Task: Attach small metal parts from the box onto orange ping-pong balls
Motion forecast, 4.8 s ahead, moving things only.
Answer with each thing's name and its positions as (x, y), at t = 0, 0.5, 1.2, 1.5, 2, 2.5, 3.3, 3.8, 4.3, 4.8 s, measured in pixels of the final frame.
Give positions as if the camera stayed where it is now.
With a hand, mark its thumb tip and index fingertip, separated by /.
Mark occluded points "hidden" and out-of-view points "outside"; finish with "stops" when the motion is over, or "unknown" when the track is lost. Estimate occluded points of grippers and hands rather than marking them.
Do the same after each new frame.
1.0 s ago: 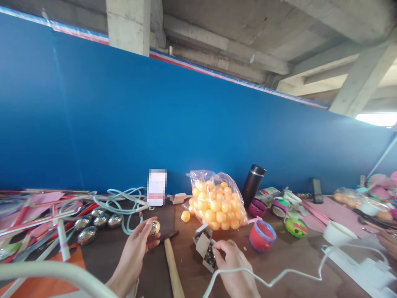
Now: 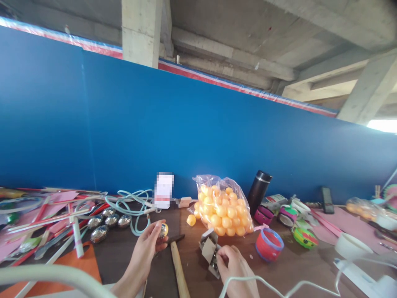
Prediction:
orange ping-pong ball studded with metal tacks: (163, 230) (163, 230) (163, 230) (164, 230) (181, 240) (187, 250) (187, 251) (190, 253) stops
small metal tack: hidden hidden hidden hidden (211, 251) (204, 259) (198, 262) (195, 264) (195, 263) (197, 261)
left hand: (162, 224)/(165, 221) (164, 224)/(165, 222) (164, 223)/(166, 222) (164, 223)/(166, 222) (178, 232)/(183, 229) (184, 239)/(190, 237) (184, 240)/(190, 238) (187, 242)/(193, 240) stops
right hand: (222, 255)/(220, 261) (223, 256)/(218, 259) (222, 256)/(219, 263) (221, 259)/(219, 263) (212, 248)/(211, 256) (203, 255)/(201, 259) (199, 261)/(197, 260) (199, 262)/(197, 261) (199, 261)/(198, 261) (200, 256)/(200, 270)

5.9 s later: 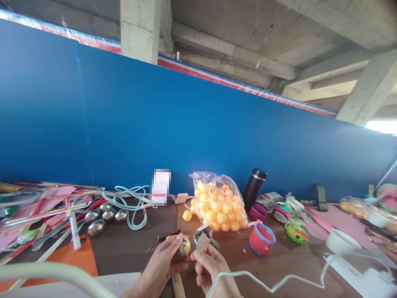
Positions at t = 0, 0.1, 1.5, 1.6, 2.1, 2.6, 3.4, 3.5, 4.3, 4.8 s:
small metal tack: (193, 252) (194, 253) (198, 249) (198, 249) (199, 248) (199, 247) (192, 252) stops
left hand: (185, 234)/(189, 238) (184, 235)/(189, 237) (185, 237)/(188, 241) (185, 236)/(188, 242) (185, 236)/(189, 240) (186, 236)/(189, 240) (184, 234)/(188, 243) (184, 234)/(188, 241) (189, 239)/(195, 245) (188, 241)/(194, 236)
right hand: (196, 247)/(197, 257) (196, 248)/(198, 257) (203, 247)/(205, 250) (203, 246)/(205, 250) (204, 246)/(202, 250) (202, 243)/(199, 247) (192, 250)/(191, 253) (195, 250)/(193, 249) (193, 251)/(193, 255) (195, 248)/(195, 258)

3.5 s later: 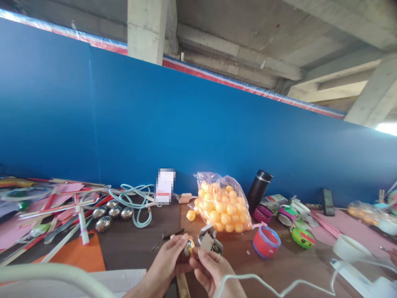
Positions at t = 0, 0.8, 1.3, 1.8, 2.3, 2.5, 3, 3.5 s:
left hand: (189, 234)/(192, 241) (194, 239)/(200, 245) (193, 241)/(198, 236) (196, 242)/(199, 240) (197, 242)/(200, 243) stops
right hand: (200, 249)/(198, 248) (198, 250)/(197, 255) (200, 248)/(199, 257) stops

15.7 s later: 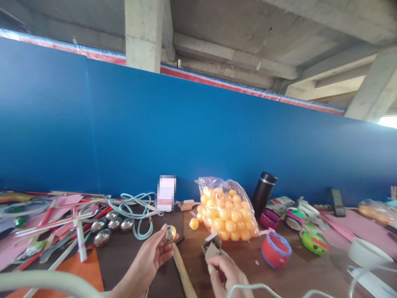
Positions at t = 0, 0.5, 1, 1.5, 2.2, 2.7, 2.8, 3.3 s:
orange ping-pong ball studded with metal tacks: (171, 233) (170, 234) (172, 235) (172, 234) (180, 239) (197, 261) (197, 261) (198, 265)
small metal tack: hidden hidden hidden hidden (215, 255) (207, 263) stops
left hand: (168, 228)/(172, 230) (169, 230)/(172, 231) (170, 230)/(172, 232) (170, 230)/(173, 232) (178, 233)/(182, 238) (195, 250)/(200, 261) (195, 250)/(200, 261) (196, 254)/(200, 264)
right hand: (218, 260)/(213, 260) (225, 268)/(221, 264) (228, 264)/(226, 270) (229, 265)/(227, 270) (216, 252)/(217, 258) (207, 260)/(207, 271) (207, 260)/(206, 272) (208, 259)/(210, 272)

